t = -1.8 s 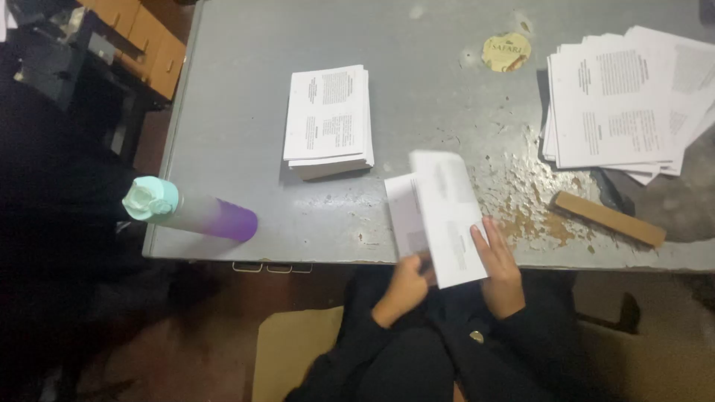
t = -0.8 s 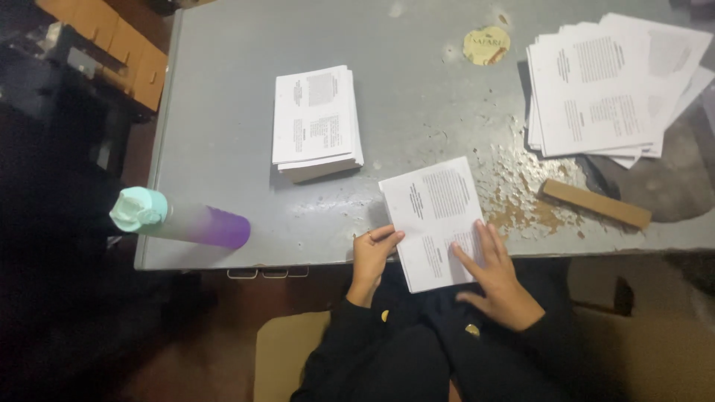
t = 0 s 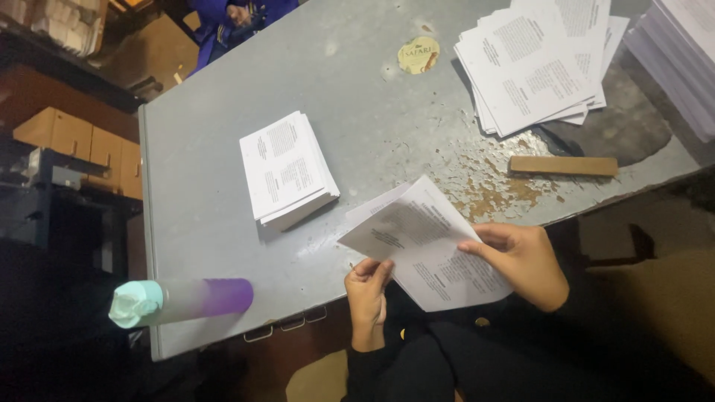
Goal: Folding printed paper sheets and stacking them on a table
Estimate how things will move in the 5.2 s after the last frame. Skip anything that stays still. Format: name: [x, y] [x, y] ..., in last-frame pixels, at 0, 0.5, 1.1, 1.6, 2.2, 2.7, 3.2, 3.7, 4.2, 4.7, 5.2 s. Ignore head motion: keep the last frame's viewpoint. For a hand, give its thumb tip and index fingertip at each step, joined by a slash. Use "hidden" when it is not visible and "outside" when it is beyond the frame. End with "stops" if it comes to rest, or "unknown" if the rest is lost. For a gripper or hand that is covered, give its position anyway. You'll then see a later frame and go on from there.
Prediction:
folded printed paper sheet: [425, 246] [414, 264] [413, 272] [412, 274] [413, 275] [417, 276] [423, 224] [417, 208] [415, 208] stops
left hand: [390, 262]/[383, 258] [385, 271]/[373, 282] [385, 273]/[377, 284] [385, 273]/[377, 283] [386, 274]/[379, 283] [388, 275]/[382, 278] [388, 245]/[378, 242] [383, 219]/[376, 214] [377, 218]/[375, 212] [377, 219]/[372, 212] [374, 215]/[351, 203]
right hand: [459, 246]/[460, 232] [465, 271]/[464, 266] [470, 278]/[469, 278] [467, 282]/[471, 280] [469, 285]/[471, 286] [473, 284]/[475, 285] [473, 212]/[472, 208] [455, 193]/[454, 187] stops

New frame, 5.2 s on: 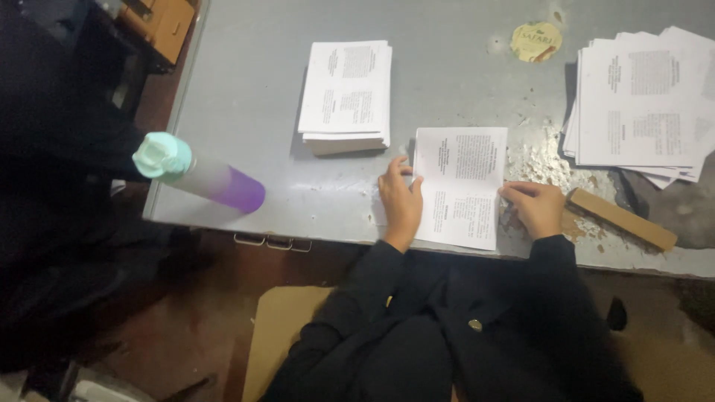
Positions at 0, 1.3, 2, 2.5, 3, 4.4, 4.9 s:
folded printed paper sheet: [458, 186] [456, 188] [456, 188] [455, 188] [458, 189] [674, 79] [640, 108]
wooden creasing block: [621, 219] [531, 189] [534, 162] [533, 215] [534, 225] [652, 247] [652, 247]
left hand: [419, 180]/[405, 158] [469, 222]/[475, 189] [470, 219]/[476, 191] [469, 220]/[476, 188] [472, 221]/[478, 191] [384, 131]/[367, 114] [381, 128]/[366, 108]
right hand: [500, 194]/[506, 186] [521, 192]/[499, 185] [522, 164]/[498, 149] [520, 218]/[496, 208] [514, 232]/[484, 221] [694, 153]/[670, 134] [538, 232]/[548, 208]

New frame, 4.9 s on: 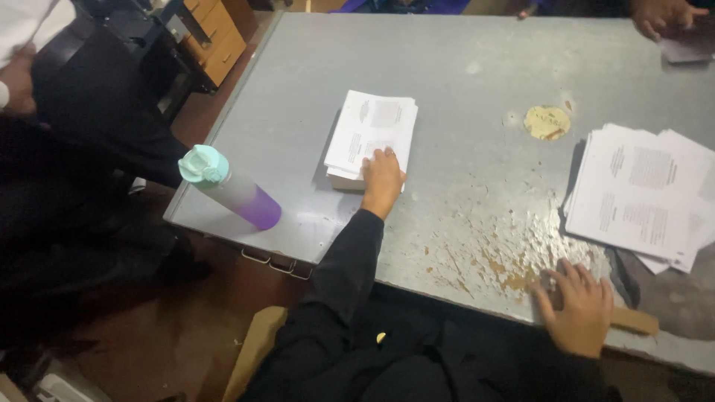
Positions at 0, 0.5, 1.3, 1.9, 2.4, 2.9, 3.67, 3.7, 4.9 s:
folded printed paper sheet: [372, 134] [420, 204] [458, 273] [479, 254] [502, 252] [503, 250] [470, 248] [472, 250] [466, 265]
left hand: [398, 170]/[387, 150] [425, 255]/[439, 226] [442, 253]/[434, 214] [485, 283]/[485, 252] [502, 298]/[506, 273] [514, 238]/[516, 209] [495, 302]/[495, 270] [494, 302]/[491, 271] [431, 256]/[424, 243]
right hand: [534, 289]/[546, 268] [572, 283]/[570, 274] [456, 346]/[469, 297] [447, 321]/[471, 285] [531, 310]/[531, 320] [534, 311]/[572, 289] [493, 304]/[500, 279] [494, 303]/[491, 276] [488, 308]/[472, 285]

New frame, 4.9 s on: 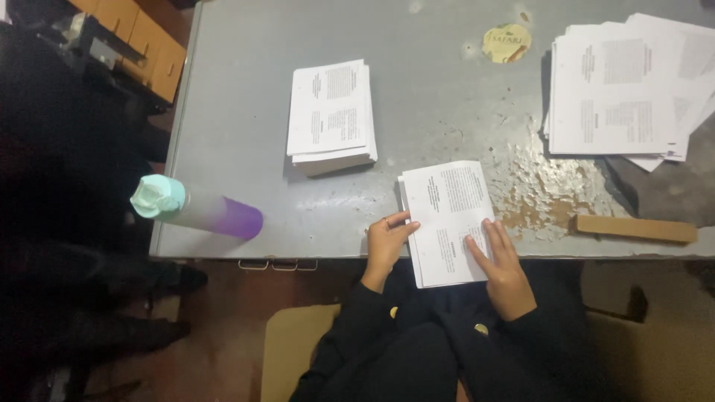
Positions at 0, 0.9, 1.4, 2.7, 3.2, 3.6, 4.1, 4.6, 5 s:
folded printed paper sheet: [451, 223] [459, 228] [458, 239] [445, 250] [448, 251] [458, 191] [455, 184] stops
left hand: [420, 221]/[410, 208] [413, 230]/[403, 221] [409, 235]/[402, 238] [401, 240]/[394, 241] [403, 242]/[396, 243] [421, 190]/[407, 177] [416, 183]/[406, 169] [413, 179]/[404, 170] [413, 176]/[404, 167]
right hand: [488, 256]/[466, 239] [490, 236]/[502, 222] [509, 251]/[520, 254] [519, 276]/[515, 273] [523, 273]/[524, 274] [514, 191]/[516, 182] [496, 182]/[504, 173] stops

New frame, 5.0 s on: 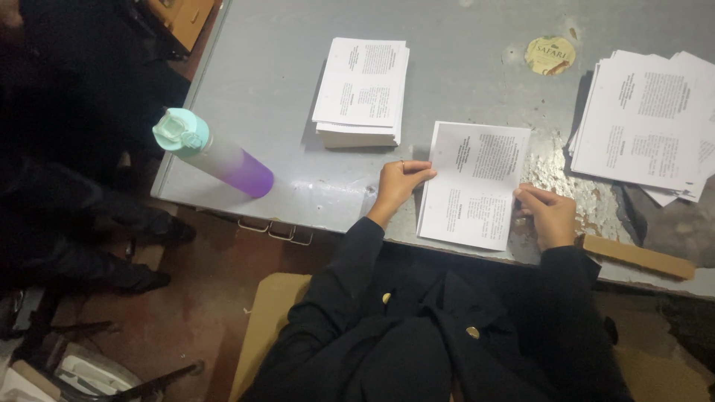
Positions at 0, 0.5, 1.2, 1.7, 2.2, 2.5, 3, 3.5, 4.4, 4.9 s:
wooden creasing block: [637, 257] [637, 257] [637, 257] [642, 264] [542, 202] [543, 165] [546, 158] [545, 243] [550, 157] [548, 171]
left hand: [436, 171]/[428, 161] [425, 175]/[408, 155] [465, 204]/[487, 196] [472, 210]/[490, 193] [470, 215]/[479, 186] [470, 213]/[479, 183] [469, 217]/[478, 187] [468, 216]/[478, 187] [471, 219]/[482, 192] [470, 218]/[481, 192]
right hand: [512, 190]/[522, 184] [503, 192]/[512, 186] [504, 194]/[508, 190] [580, 258]/[587, 233] [517, 203]/[500, 194] [518, 160]/[500, 153] [520, 158]/[501, 145] [521, 255]/[496, 246] [514, 154]/[500, 145] [511, 167]/[499, 157]

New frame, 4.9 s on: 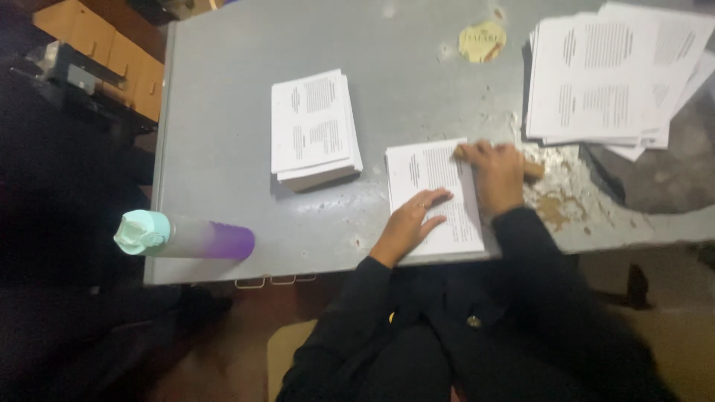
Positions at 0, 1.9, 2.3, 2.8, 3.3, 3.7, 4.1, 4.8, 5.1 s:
folded printed paper sheet: [433, 198] [610, 63] [581, 84] stops
folded printed paper sheet: [309, 121] [309, 121] [302, 124] [393, 187] [414, 203] [416, 207] [446, 195] [460, 184] [461, 184]
wooden creasing block: [499, 161] [624, 219] stops
left hand: [444, 221]/[447, 193] [344, 160]/[319, 137] [316, 159]/[314, 144] [415, 235]/[412, 222] [408, 224]/[395, 217] [389, 211]/[370, 197] [453, 245]/[445, 214] [476, 248]/[467, 219] [476, 247]/[466, 223]
right hand: [473, 157]/[459, 150] [642, 126]/[643, 103] [525, 249]/[525, 211] [528, 216]/[525, 204] [455, 254]/[449, 235] [457, 257]/[453, 241] [477, 241]/[482, 231] [506, 219]/[518, 224] [508, 215]/[517, 221]

